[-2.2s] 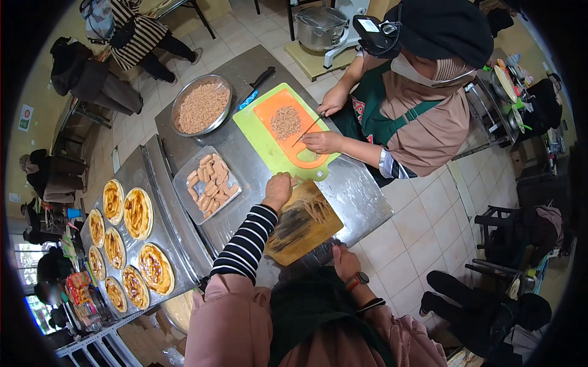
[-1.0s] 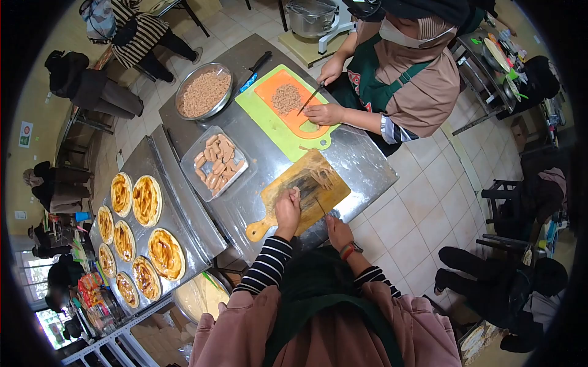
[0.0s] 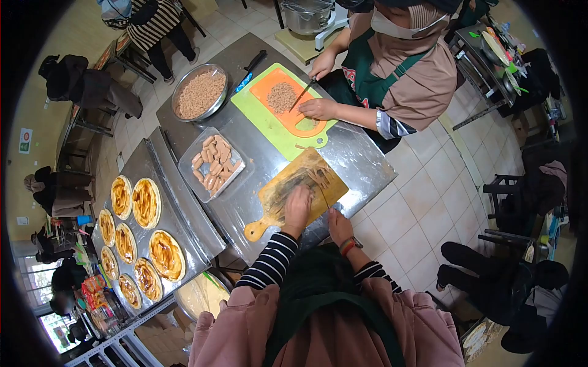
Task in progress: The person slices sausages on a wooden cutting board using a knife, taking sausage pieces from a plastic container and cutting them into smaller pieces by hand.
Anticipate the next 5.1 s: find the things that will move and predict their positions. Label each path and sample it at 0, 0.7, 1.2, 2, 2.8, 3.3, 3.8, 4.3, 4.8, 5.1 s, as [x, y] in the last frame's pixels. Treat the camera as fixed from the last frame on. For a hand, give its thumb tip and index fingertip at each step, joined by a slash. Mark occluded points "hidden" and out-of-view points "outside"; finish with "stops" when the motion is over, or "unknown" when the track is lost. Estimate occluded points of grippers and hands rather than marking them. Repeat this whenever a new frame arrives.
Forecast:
kitchen knife: [327, 204] [320, 210] [316, 210] [318, 208] [315, 206] [325, 205] [322, 207] [323, 208] [319, 213] [319, 211]
pink sausage piece: hidden [295, 194] [295, 194] [295, 194] [295, 194] [295, 194] [296, 192] [305, 203] stops
left hand: [310, 196]/[309, 192] [311, 201]/[304, 199] [309, 201]/[305, 199] [308, 201]/[306, 203] [307, 202]/[306, 202] [309, 200]/[308, 202] [295, 190]/[290, 187] [310, 203]/[306, 203] [312, 207]/[313, 211] [310, 208]/[312, 211]
right hand: [332, 210]/[331, 216] [323, 215]/[330, 221] [320, 213]/[324, 219] [322, 215]/[328, 220] [317, 210]/[322, 215] [332, 212]/[338, 215] [324, 206]/[329, 212] [327, 211]/[331, 217] [324, 217]/[330, 222] [323, 214]/[329, 221]

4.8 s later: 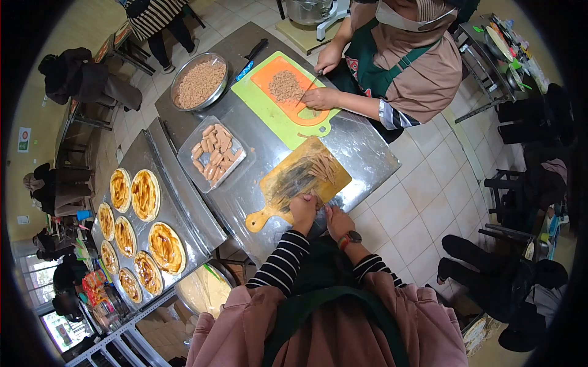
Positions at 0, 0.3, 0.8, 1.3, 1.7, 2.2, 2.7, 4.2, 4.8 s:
kitchen knife: [322, 203] [322, 201] [321, 203] [322, 204] [328, 208] [335, 186] [364, 197] [318, 207] [315, 214]
pink sausage piece: [310, 197] [310, 197] [309, 198] [309, 197] [310, 197] [319, 181] [325, 176] hidden hidden
left hand: [315, 197]/[315, 202] [313, 198]/[314, 201] [314, 197]/[314, 201] [313, 197]/[313, 200] [314, 196]/[315, 200] [317, 179]/[316, 180] [334, 190]/[330, 187] [299, 205]/[298, 197] [304, 209]/[302, 207]
right hand: [327, 207]/[333, 213] [325, 205]/[331, 212] [326, 207]/[333, 212] [329, 211]/[335, 217] [335, 216]/[343, 218] [339, 192]/[346, 198] [367, 204]/[367, 211] [324, 214]/[327, 218] [318, 219]/[321, 222]

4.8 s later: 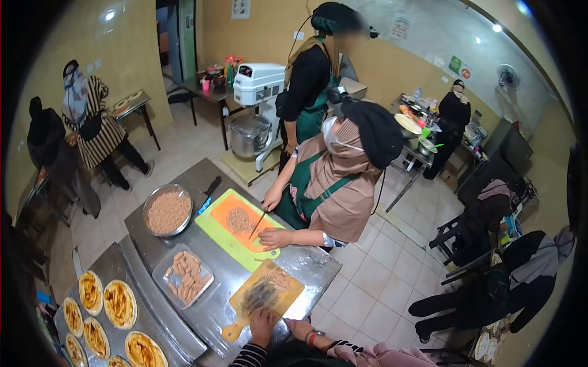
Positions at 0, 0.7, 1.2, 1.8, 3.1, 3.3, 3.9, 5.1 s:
kitchen knife: [282, 318] [280, 318] [285, 321] [299, 309] [282, 313] stops
right hand: [286, 320]/[289, 324] [281, 320]/[285, 325] [290, 320]/[293, 319] [308, 314]/[307, 325] [287, 316]/[290, 320] [286, 315]/[289, 319] [285, 312]/[287, 317] [286, 315]/[290, 320]

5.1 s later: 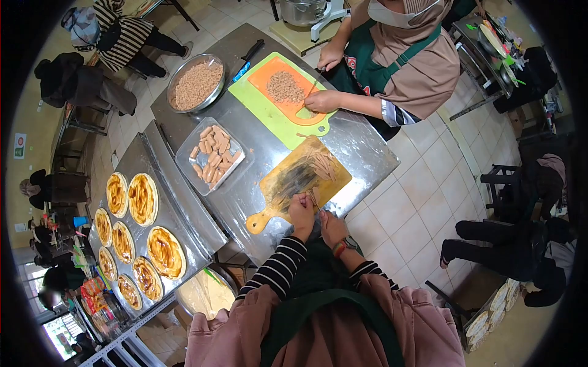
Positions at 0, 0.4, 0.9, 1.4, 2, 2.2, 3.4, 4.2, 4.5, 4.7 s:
kitchen knife: [317, 205] [317, 204] [320, 210] [318, 205] [317, 206] [315, 204] [321, 214] [338, 211] stops
pink sausage piece: [309, 198] [309, 198] [310, 198] [308, 199] [308, 200] [309, 199] [311, 198] [309, 193] [316, 182] [321, 174]
left hand: [308, 196]/[306, 197] [309, 196]/[306, 197] [309, 195]/[306, 197] [308, 195]/[306, 199] [308, 196]/[306, 200] [308, 196]/[307, 200] [309, 195]/[306, 197] [305, 201]/[303, 191] [317, 193]/[320, 185] [317, 190]/[320, 186]
right hand: [322, 212]/[325, 218] [321, 209]/[324, 215] [325, 218]/[329, 224] [323, 211]/[326, 216] [322, 211]/[324, 217] [320, 208]/[323, 214] [328, 223]/[330, 229] [344, 221]/[342, 229] [347, 219]/[346, 229] [348, 219]/[348, 229]

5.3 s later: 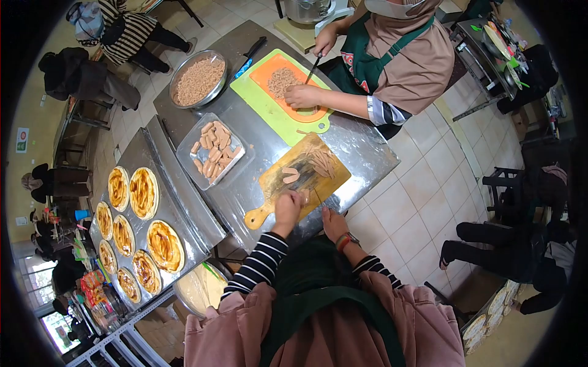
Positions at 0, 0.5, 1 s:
left hand: [299, 194]/[294, 194] [310, 196]/[309, 198] [312, 192]/[308, 194]

